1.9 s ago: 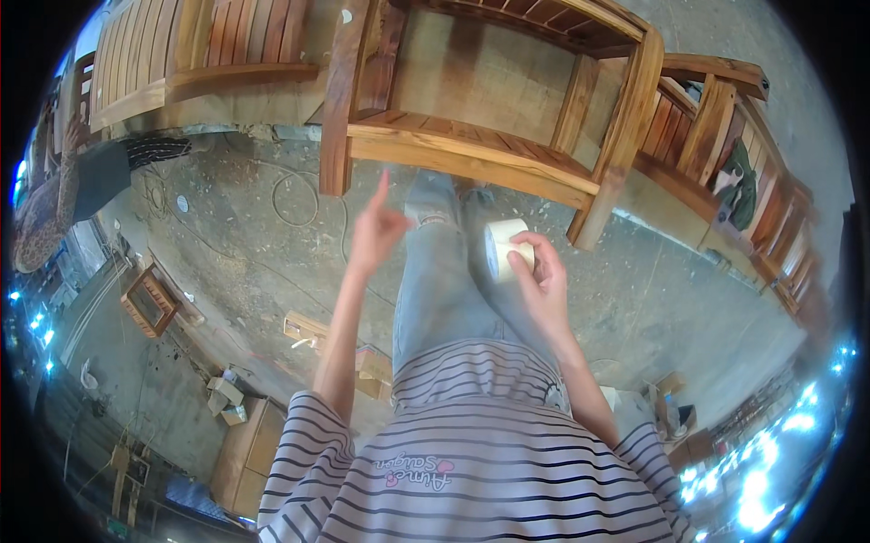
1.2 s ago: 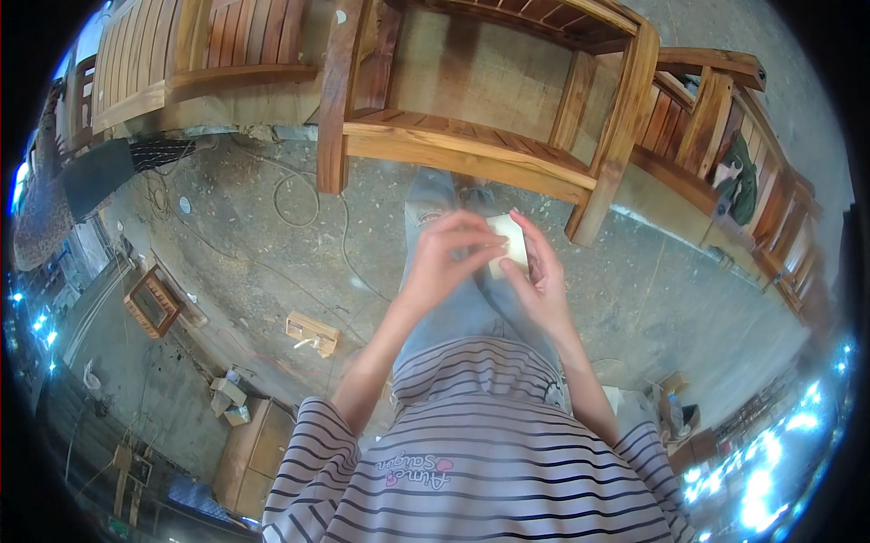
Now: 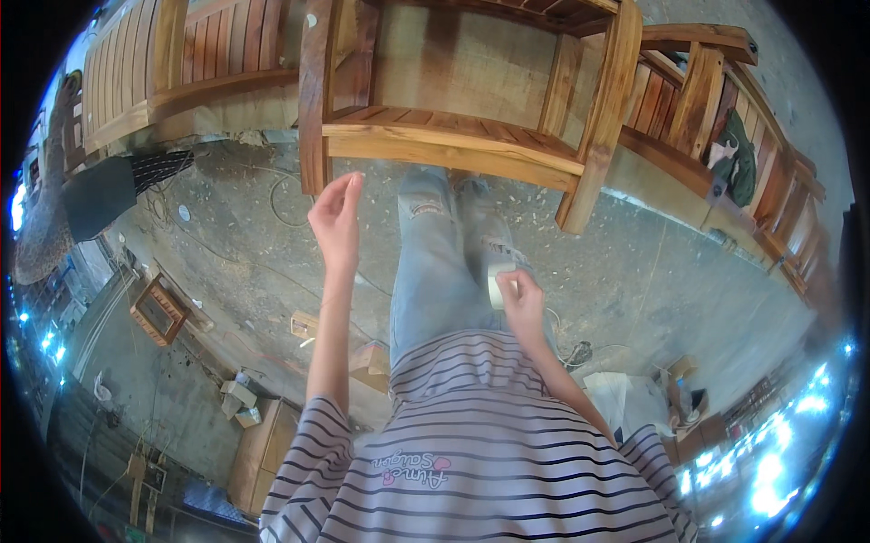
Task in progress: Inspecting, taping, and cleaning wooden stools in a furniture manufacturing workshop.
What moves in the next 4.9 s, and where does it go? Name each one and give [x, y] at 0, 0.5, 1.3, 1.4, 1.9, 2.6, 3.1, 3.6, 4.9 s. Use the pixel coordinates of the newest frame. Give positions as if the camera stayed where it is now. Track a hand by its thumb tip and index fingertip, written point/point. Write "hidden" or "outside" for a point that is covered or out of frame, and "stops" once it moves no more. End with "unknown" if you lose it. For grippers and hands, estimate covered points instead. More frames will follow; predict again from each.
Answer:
roll of masking tape: [503, 286] [503, 279] [508, 244] [517, 248] [543, 268] [511, 294] [522, 288] stops
left hand: [353, 180]/[352, 175] [341, 151]/[293, 139] [335, 151]/[282, 139] [341, 163]/[281, 141] [530, 272]/[539, 253] [516, 279]/[518, 276] [529, 274]/[534, 267] [532, 270]/[535, 248] [539, 159]/[538, 152]
right hand: [500, 277]/[502, 280] [501, 271]/[503, 273] [507, 258]/[513, 233] [513, 260]/[525, 222] [537, 279]/[555, 240] [517, 284]/[517, 281] [531, 276]/[529, 270] [533, 273]/[528, 271] [535, 280]/[527, 282]

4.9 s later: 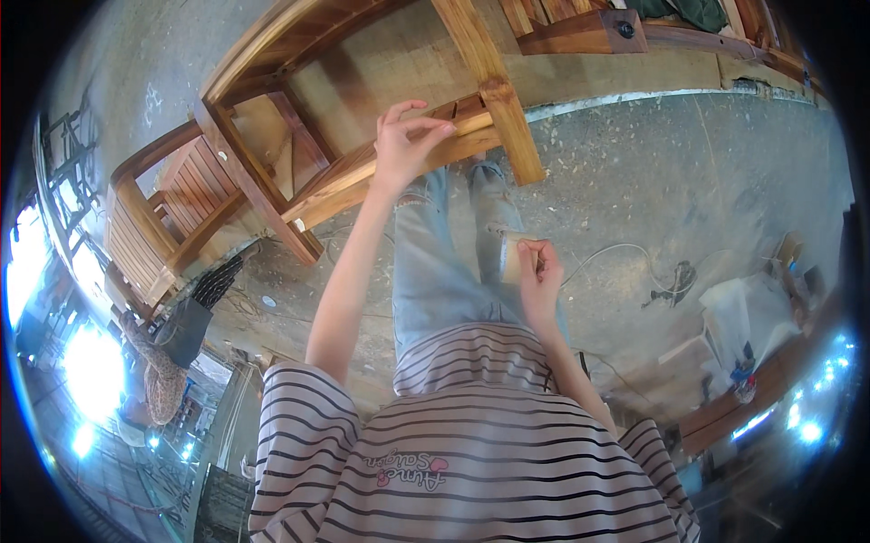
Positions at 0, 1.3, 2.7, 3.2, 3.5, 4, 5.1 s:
roll of masking tape: [517, 259] [498, 235] [556, 271] [556, 265] [557, 267] [562, 268] [594, 214]
left hand: [447, 132]/[445, 126] [493, 231]/[505, 215] [510, 143]/[508, 129] [508, 148]/[507, 133] [516, 147]/[517, 119] [515, 139]/[510, 128] [525, 145]/[523, 141]
right hand: [523, 247]/[520, 251] [493, 245]/[530, 206] [564, 255]/[554, 257] [563, 250]/[555, 251] [566, 251]/[557, 253] [570, 254]/[562, 254] [605, 216]/[602, 206]

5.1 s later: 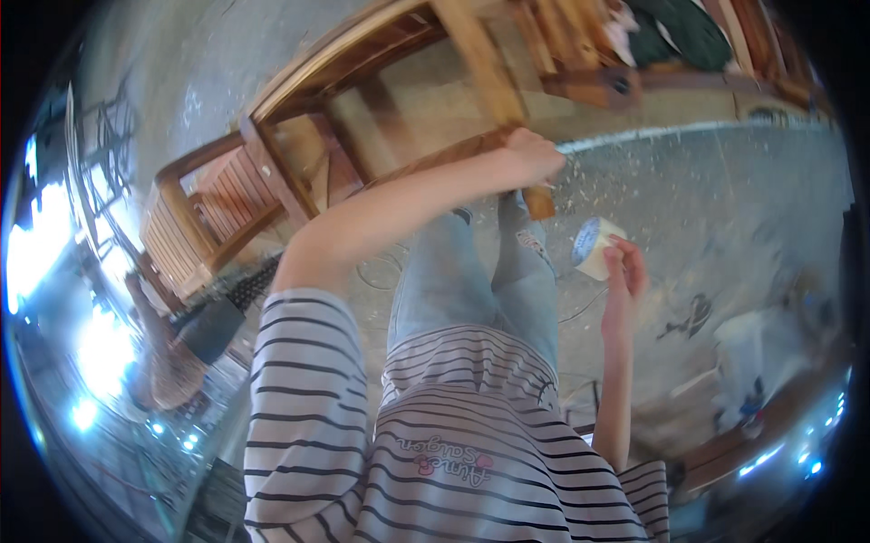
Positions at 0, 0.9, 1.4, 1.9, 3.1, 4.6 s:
roll of masking tape: [598, 248] [312, 144] [297, 154] hidden [530, 236] [318, 140]
left hand: [541, 182]/[541, 177] [279, 168]/[271, 162] [350, 240]/[313, 207] [347, 247]/[312, 224] [427, 181]/[417, 176] [294, 215]/[294, 212]
right hand: [607, 250]/[606, 240] [290, 133]/[314, 128] [281, 157]/[300, 142] [284, 167]/[302, 144] [527, 232]/[532, 238] [302, 156]/[321, 135]

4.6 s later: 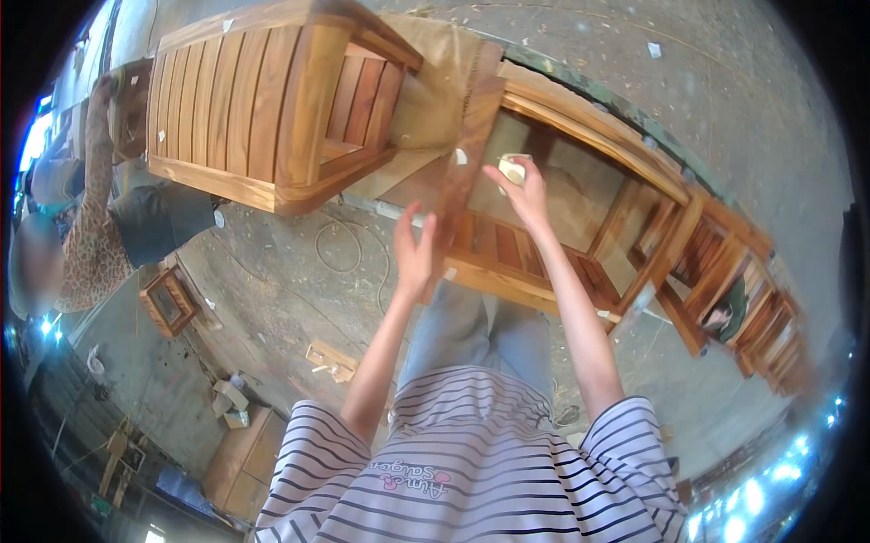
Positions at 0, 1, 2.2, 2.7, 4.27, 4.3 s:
roll of masking tape: [511, 172] [659, 274] [657, 251] [654, 234] [645, 410] [645, 412]
wooden stool with slatted shelf: [557, 204] [575, 236] [591, 252] [587, 261] [604, 297] [604, 297]
left hand: [430, 216]/[415, 203] [621, 440]/[623, 365] [646, 65]/[613, 7] [539, 252]/[531, 199] [643, 418]/[662, 404] [641, 421]/[662, 406]
right hand: [488, 171]/[508, 165] [735, 310]/[699, 263] [719, 275]/[687, 245] [705, 266]/[688, 246] [635, 420]/[661, 406] [634, 422]/[661, 407]

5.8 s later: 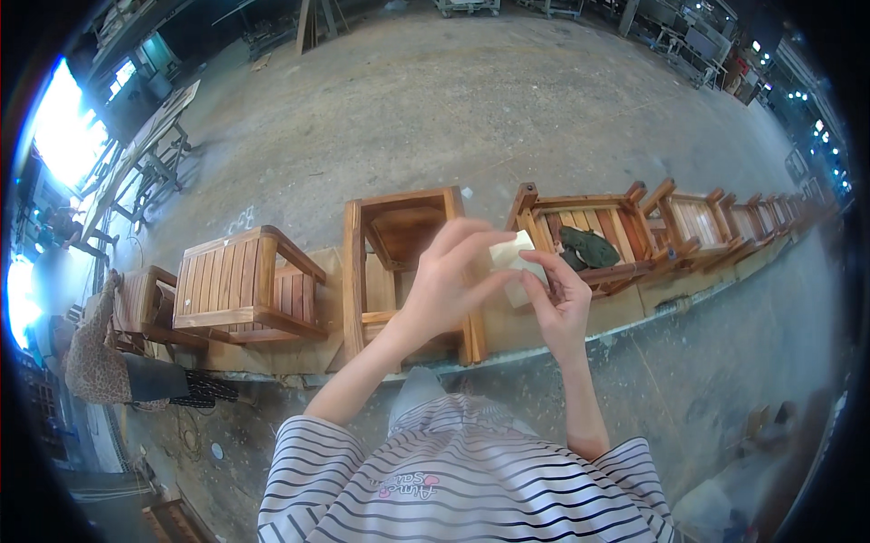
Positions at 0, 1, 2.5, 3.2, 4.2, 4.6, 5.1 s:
roll of masking tape: [517, 266] [510, 340] [408, 269] [395, 257] [496, 285] [505, 293] [517, 294]
wooden stool with slatted shelf: [411, 278] [411, 278] [419, 283] [383, 288] [435, 305] stops
left hand: [508, 270]/[505, 244] [444, 244]/[441, 242] [361, 303]/[355, 306] [416, 290]/[411, 297] [335, 296]/[345, 316] [346, 286]/[351, 306] [352, 250]/[347, 256]
right hand: [525, 275]/[524, 255] [508, 330]/[509, 334] [405, 259]/[405, 261] [421, 211]/[405, 232] [513, 267]/[508, 273] [521, 278]/[518, 284] [536, 268]/[536, 279]

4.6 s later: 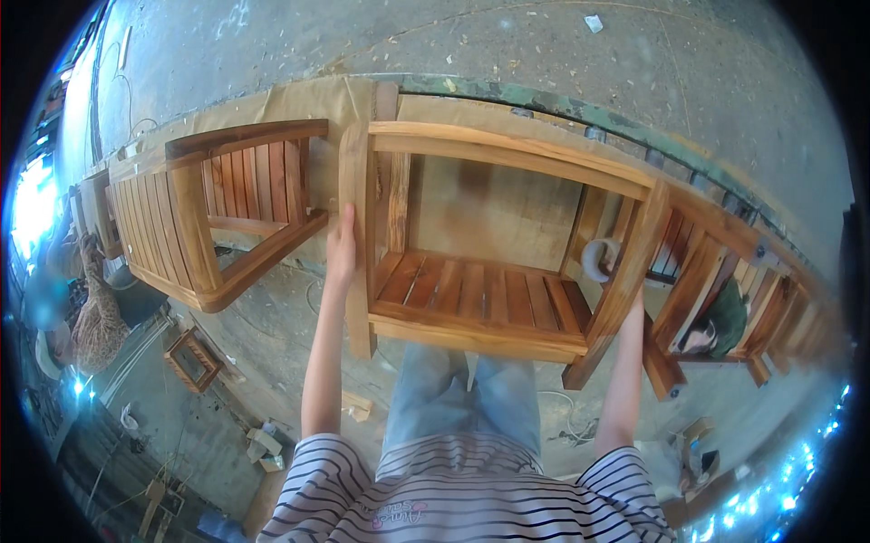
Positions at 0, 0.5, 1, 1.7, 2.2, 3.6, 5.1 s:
roll of masking tape: [601, 261] [613, 272] [625, 283] [596, 339] [421, 350] [484, 415] [591, 407]
wooden stool with slatted shelf: [496, 251] [498, 243] [502, 244] [476, 241] [479, 248] stops
left hand: [347, 204]/[358, 217] [363, 135]/[355, 130] [356, 183]/[373, 196] [361, 273]/[350, 243] [408, 361]/[406, 337] [474, 381]/[475, 377] [634, 264]/[612, 235]
right hand: [631, 257]/[623, 260] [659, 266]/[649, 278] [654, 267]/[643, 265] [608, 327]/[604, 336] [414, 363]/[419, 330] [485, 411]/[487, 413] [592, 411]/[604, 394]

